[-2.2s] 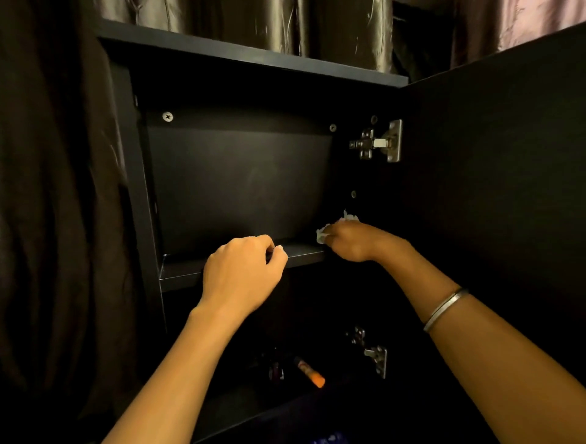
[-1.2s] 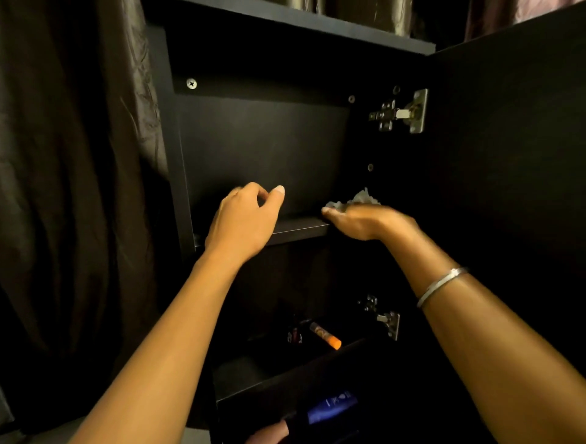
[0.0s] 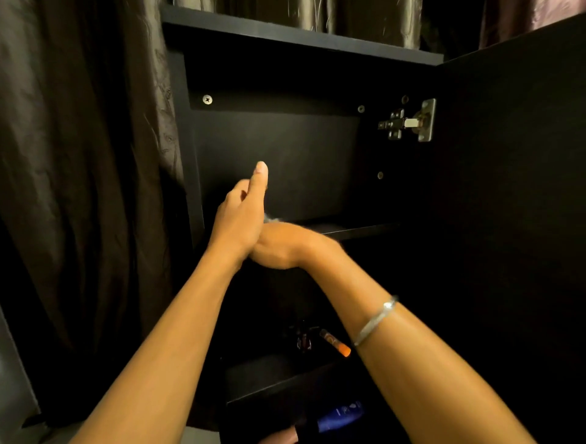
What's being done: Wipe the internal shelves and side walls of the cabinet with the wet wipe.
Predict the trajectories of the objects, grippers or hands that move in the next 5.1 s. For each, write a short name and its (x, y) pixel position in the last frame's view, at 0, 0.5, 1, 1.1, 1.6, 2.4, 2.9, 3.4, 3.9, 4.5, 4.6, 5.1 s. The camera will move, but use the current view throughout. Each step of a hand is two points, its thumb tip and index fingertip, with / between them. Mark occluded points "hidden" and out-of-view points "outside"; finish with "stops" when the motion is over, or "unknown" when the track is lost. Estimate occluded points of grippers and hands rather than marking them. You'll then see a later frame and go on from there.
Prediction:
white wet wipe: (271, 221) (351, 217) (373, 161) (371, 171) (376, 191) (391, 207) (387, 235) (393, 268) (392, 278) (366, 226) (381, 238) (389, 244)
left hand: (259, 163)/(267, 185) (330, 205)/(314, 213) (335, 222)/(316, 226) (335, 223)/(316, 227) (332, 222)/(314, 227) (332, 222)/(314, 227) (330, 223)/(312, 227) (328, 225)/(312, 225) (329, 228)/(313, 228) (372, 217)/(373, 216) (368, 227)/(370, 217) (347, 237)/(345, 228)
right hand: (244, 243)/(238, 242) (366, 213)/(349, 209) (371, 208)/(368, 185) (374, 201)/(366, 182) (395, 213)/(388, 207) (409, 244)/(400, 202) (410, 272)/(393, 238) (416, 284)/(407, 272) (419, 275)/(401, 269) (376, 234)/(370, 225) (381, 234)/(373, 223) (349, 245)/(354, 232)

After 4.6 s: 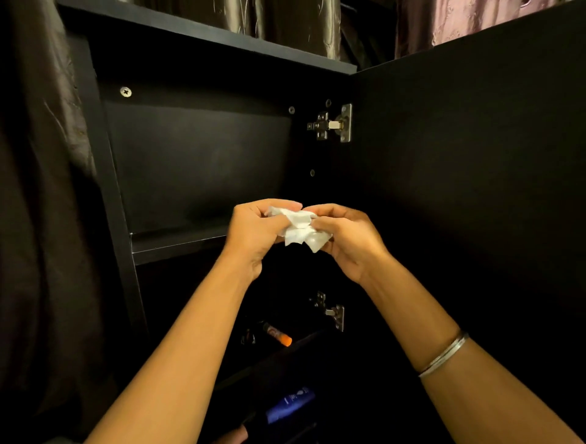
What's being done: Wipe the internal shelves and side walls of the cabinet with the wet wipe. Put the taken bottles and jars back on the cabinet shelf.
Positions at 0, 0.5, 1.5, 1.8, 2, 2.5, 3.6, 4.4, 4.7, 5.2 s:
white wet wipe: (300, 228) (272, 234) (237, 265) (240, 300) (254, 333) outside outside outside stops
left hand: (298, 221)/(300, 211) (279, 231)/(278, 222) (246, 274)/(237, 258) (244, 309)/(235, 296) (245, 339)/(247, 331) outside outside (253, 334)/(240, 319) (254, 334)/(235, 324) (255, 330)/(240, 327)
right hand: (311, 226)/(303, 217) (282, 238)/(287, 226) (255, 258)/(246, 252) (248, 297)/(244, 297) (261, 331)/(258, 330) outside outside (281, 331)/(289, 319) (276, 341)/(285, 320) (277, 341)/(284, 334)

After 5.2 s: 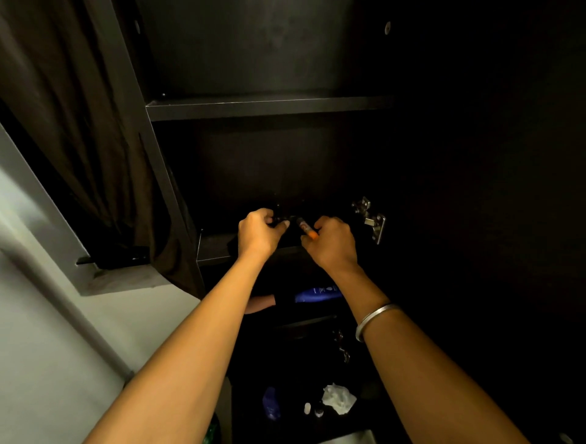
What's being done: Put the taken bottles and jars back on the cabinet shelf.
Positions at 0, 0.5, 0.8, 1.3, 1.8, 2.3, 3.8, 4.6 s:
small orange-capped bottle: (309, 230) (307, 217) (296, 240) (257, 341) (256, 415) (259, 430) (260, 426) (262, 425)
dark red nail polish bottle: (279, 219) (270, 211) (256, 236) (232, 342) (229, 416) (243, 432) (247, 428) (246, 433)
left hand: (285, 221)/(274, 215) (276, 211)/(275, 215) (262, 237)/(260, 236) (237, 350)/(235, 342) (237, 423)/(234, 418) (247, 437)/(246, 431) (249, 431)/(248, 428) (249, 440)/(245, 427)
right hand: (304, 236)/(314, 231) (309, 218)/(316, 224) (295, 230)/(300, 234) (256, 343)/(257, 342) (256, 418)/(256, 421) (260, 431)/(261, 435) (260, 426)/(262, 429) (260, 426)/(264, 428)

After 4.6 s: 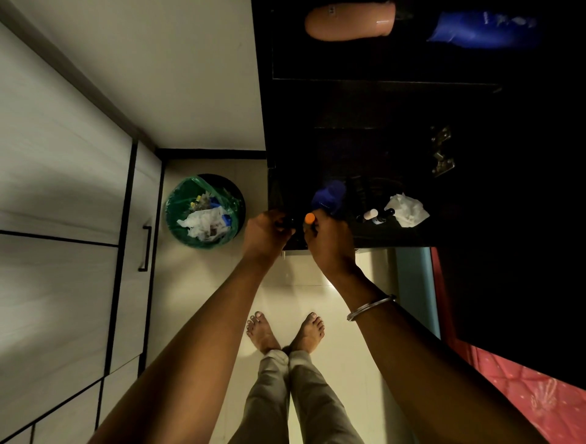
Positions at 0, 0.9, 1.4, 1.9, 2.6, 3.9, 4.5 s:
white wet wipe: (407, 211) (394, 203) (394, 209) (451, 132) hidden outside outside
left hand: (291, 230)/(287, 216) (273, 222)/(276, 212) (280, 205)/(281, 196) (316, 137)/(327, 114) unknown
right hand: (309, 220)/(312, 223) (413, 199)/(412, 192) (411, 216)/(413, 212) (475, 140)/(490, 138) unknown

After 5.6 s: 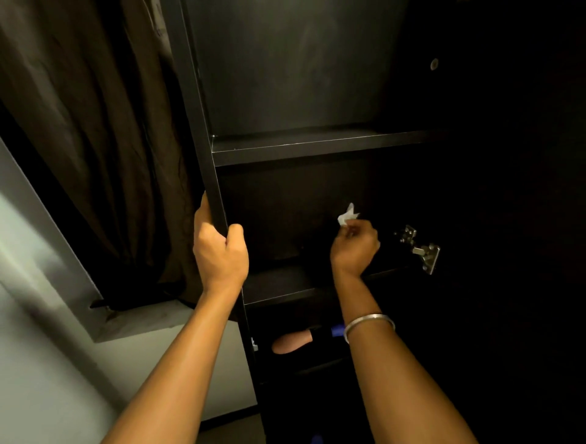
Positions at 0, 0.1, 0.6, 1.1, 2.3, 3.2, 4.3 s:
white wet wipe: (348, 216) (342, 220) (322, 224) (288, 179) (246, 267) (252, 299) (367, 236)
left hand: (232, 223)/(219, 209) (232, 223)/(220, 212) (232, 223)/(219, 210) (231, 224)/(211, 199) (229, 204)/(209, 199) (230, 208)/(210, 199) (233, 211)/(211, 198)
right hand: (347, 235)/(348, 227) (329, 238)/(329, 229) (328, 229)/(326, 221) (281, 175)/(281, 169) (247, 267)/(249, 261) (254, 301)/(251, 299) (350, 254)/(355, 251)

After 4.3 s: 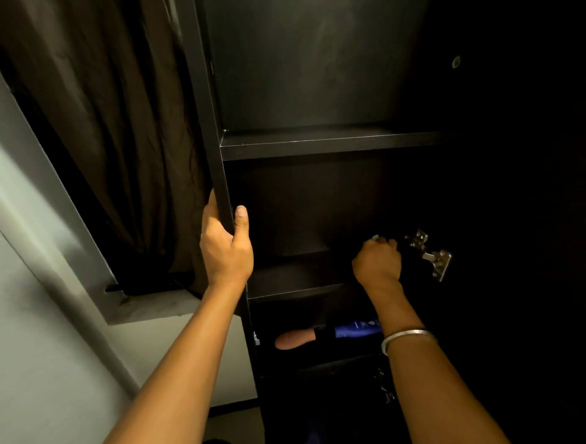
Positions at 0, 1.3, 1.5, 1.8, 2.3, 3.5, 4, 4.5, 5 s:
white wet wipe: (376, 238) (389, 241) (397, 255) (294, 267) (265, 278) (254, 287) (217, 219) (208, 188) (199, 138)
left hand: (240, 206)/(220, 192) (243, 211)/(223, 197) (242, 212)/(221, 196) (241, 213)/(221, 199) (243, 212)/(223, 198) (205, 212)/(218, 212) (170, 219)/(222, 224) (171, 220)/(220, 234) (181, 191)/(214, 201)
right hand: (358, 255)/(364, 252) (365, 257)/(373, 258) (377, 266)/(388, 275) (277, 296)/(287, 272) (249, 316)/(262, 281) (270, 307)/(252, 298) (219, 244)/(210, 217) (232, 208)/(210, 192) (228, 147)/(199, 128)

